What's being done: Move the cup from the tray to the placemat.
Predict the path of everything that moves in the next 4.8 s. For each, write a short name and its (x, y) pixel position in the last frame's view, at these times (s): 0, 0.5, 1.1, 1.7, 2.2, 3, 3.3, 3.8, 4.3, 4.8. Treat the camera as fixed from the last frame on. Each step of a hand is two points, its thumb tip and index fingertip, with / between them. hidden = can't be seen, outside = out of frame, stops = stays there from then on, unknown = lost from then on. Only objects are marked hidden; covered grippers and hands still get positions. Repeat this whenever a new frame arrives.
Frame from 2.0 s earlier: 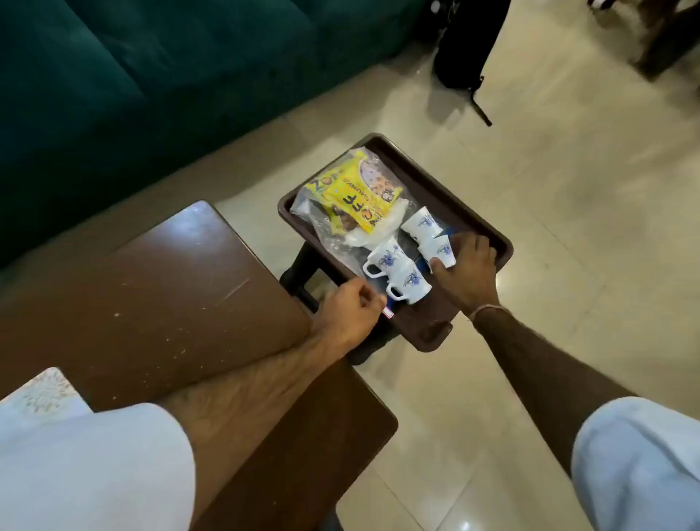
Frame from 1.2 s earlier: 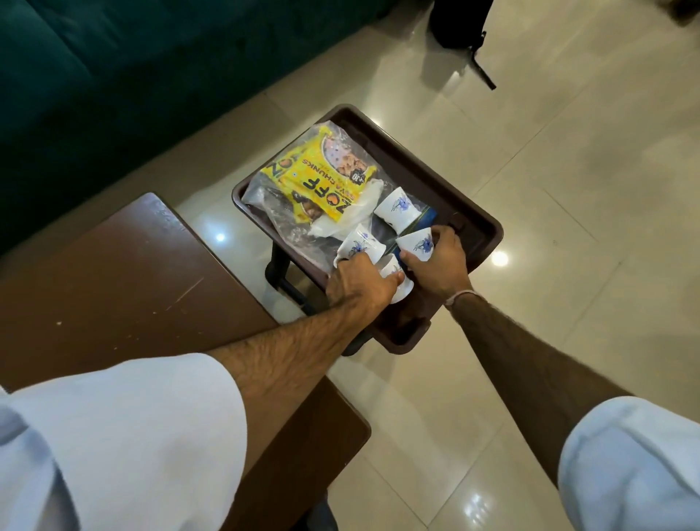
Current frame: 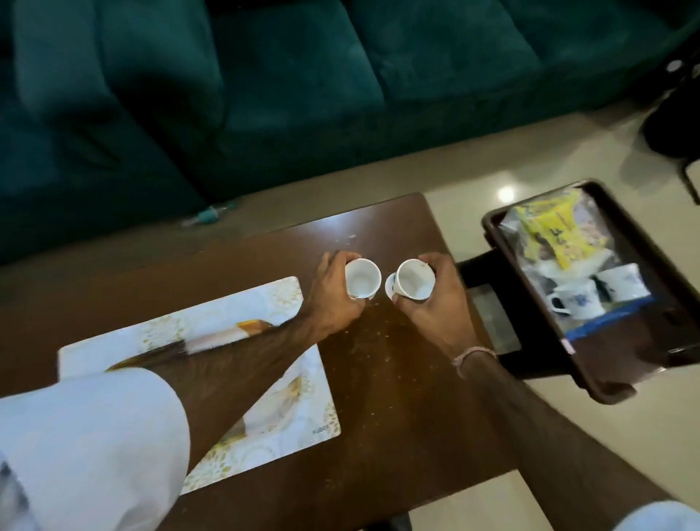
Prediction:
white cup with blue flowers: (362, 279) (219, 334) (174, 410) (173, 414) (158, 423) hidden hidden hidden hidden hidden
white cup with blue flowers: (412, 280) (278, 310) (203, 361) (193, 373) (188, 370) (176, 395) stops
white cup with blue flowers: (623, 282) (623, 282) (623, 282) (623, 282) (623, 282) (623, 282) (623, 282) (623, 280) (622, 278) (625, 268)
left hand: (372, 300)/(359, 258) (221, 363)/(217, 316) (176, 429)/(166, 389) (177, 436)/(139, 402) (136, 440)/(118, 399) (293, 305)/(285, 282) (416, 290)/(408, 266) (584, 298)/(569, 279) (598, 307)/(583, 294) (595, 305)/(577, 283)
right hand: (395, 297)/(419, 264) (245, 339)/(255, 294) (183, 384)/(146, 364) (176, 385)/(133, 382) (182, 413)/(126, 364) (317, 297)/(322, 258) (437, 275)/(445, 245) (604, 276)/(623, 255) (610, 291)/(640, 275) (610, 278)/(636, 265)

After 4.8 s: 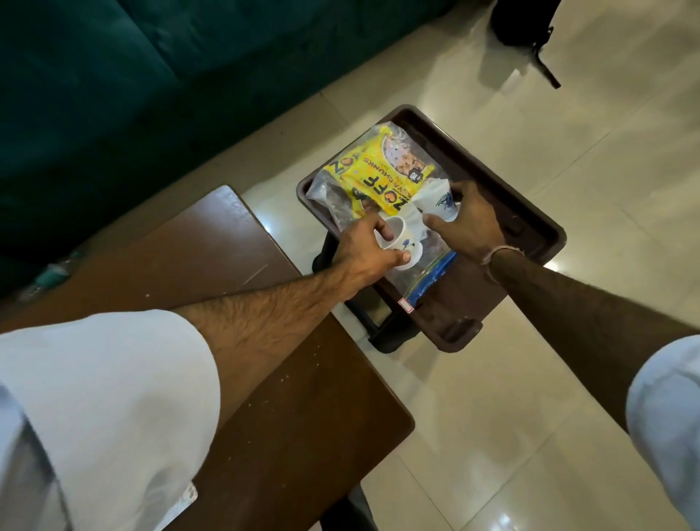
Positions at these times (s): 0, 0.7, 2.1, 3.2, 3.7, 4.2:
white cup with blue flowers: (398, 240) (151, 334) outside outside stops
white cup with blue flowers: (437, 200) (209, 300) outside outside stops
left hand: (409, 256)/(387, 237) (157, 368)/(152, 308) outside outside (25, 428)/(30, 393) (199, 279)/(192, 243)
right hand: (425, 217)/(450, 191) (196, 329)/(214, 271) outside/(11, 517) outside/(13, 501) (13, 461)/(65, 401) (222, 276)/(246, 239)

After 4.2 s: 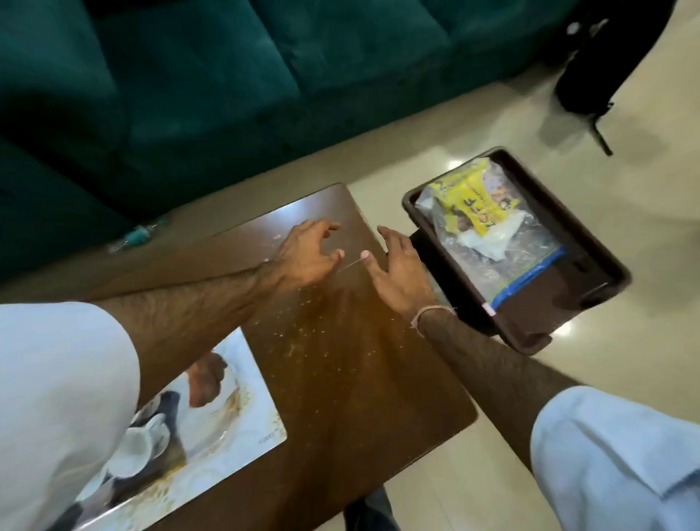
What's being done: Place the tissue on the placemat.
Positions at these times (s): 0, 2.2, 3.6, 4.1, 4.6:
white tissue: (492, 237) (525, 252) (329, 306) (243, 335) (207, 347)
left hand: (346, 251)/(338, 222) (542, 232)/(541, 232) (320, 323)/(318, 306) (221, 349)/(231, 340) (185, 363)/(180, 357)
right hand: (365, 251)/(381, 227) (532, 246)/(528, 245) (346, 328)/(326, 296) (251, 356)/(255, 321) (217, 358)/(216, 360)

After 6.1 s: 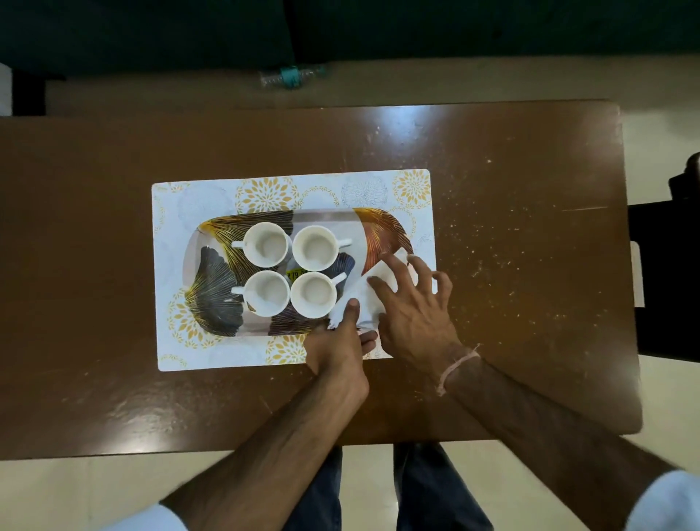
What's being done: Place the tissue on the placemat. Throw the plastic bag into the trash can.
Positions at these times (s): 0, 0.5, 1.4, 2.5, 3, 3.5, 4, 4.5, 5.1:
white tissue: (370, 291) (372, 288) hidden hidden (415, 272) stops
clear zip bag with blue seal: outside outside outside outside outside outside (695, 246) outside outside
left hand: (355, 301)/(348, 310) (380, 324)/(378, 302) outside/(677, 248) outside outside outside outside outside outside
right hand: (385, 323)/(375, 282) (377, 312)/(387, 261) outside unknown

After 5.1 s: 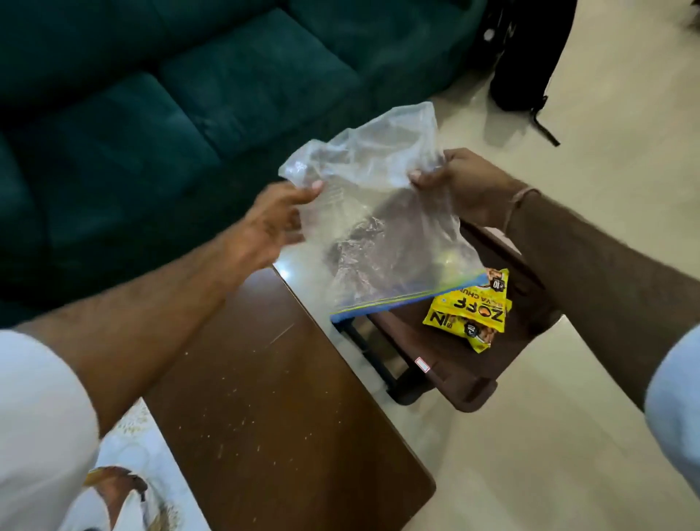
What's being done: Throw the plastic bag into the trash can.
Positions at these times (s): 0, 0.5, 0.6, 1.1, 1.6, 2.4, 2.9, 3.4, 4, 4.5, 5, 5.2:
clear zip bag with blue seal: (383, 214) (344, 238) (317, 208) hidden hidden hidden hidden hidden outside outside outside outside
left hand: (328, 193)/(321, 193) (268, 233)/(246, 212) (231, 208)/(216, 185) unknown
right hand: (409, 182)/(407, 180) (421, 218)/(437, 185) (398, 185)/(402, 162) unknown

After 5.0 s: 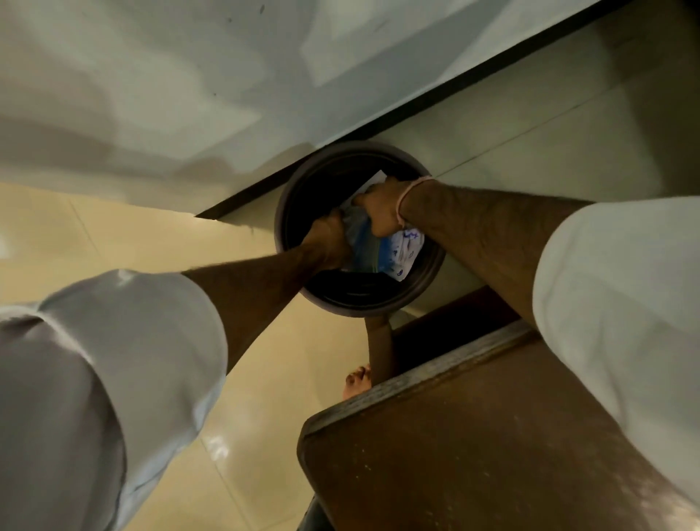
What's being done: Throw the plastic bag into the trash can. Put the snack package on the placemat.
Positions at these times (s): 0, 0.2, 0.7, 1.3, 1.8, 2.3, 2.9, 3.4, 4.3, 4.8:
left hand: (354, 254)/(337, 212) (360, 217)/(345, 174) unknown
right hand: (373, 224)/(357, 198) (382, 203)/(371, 169) unknown

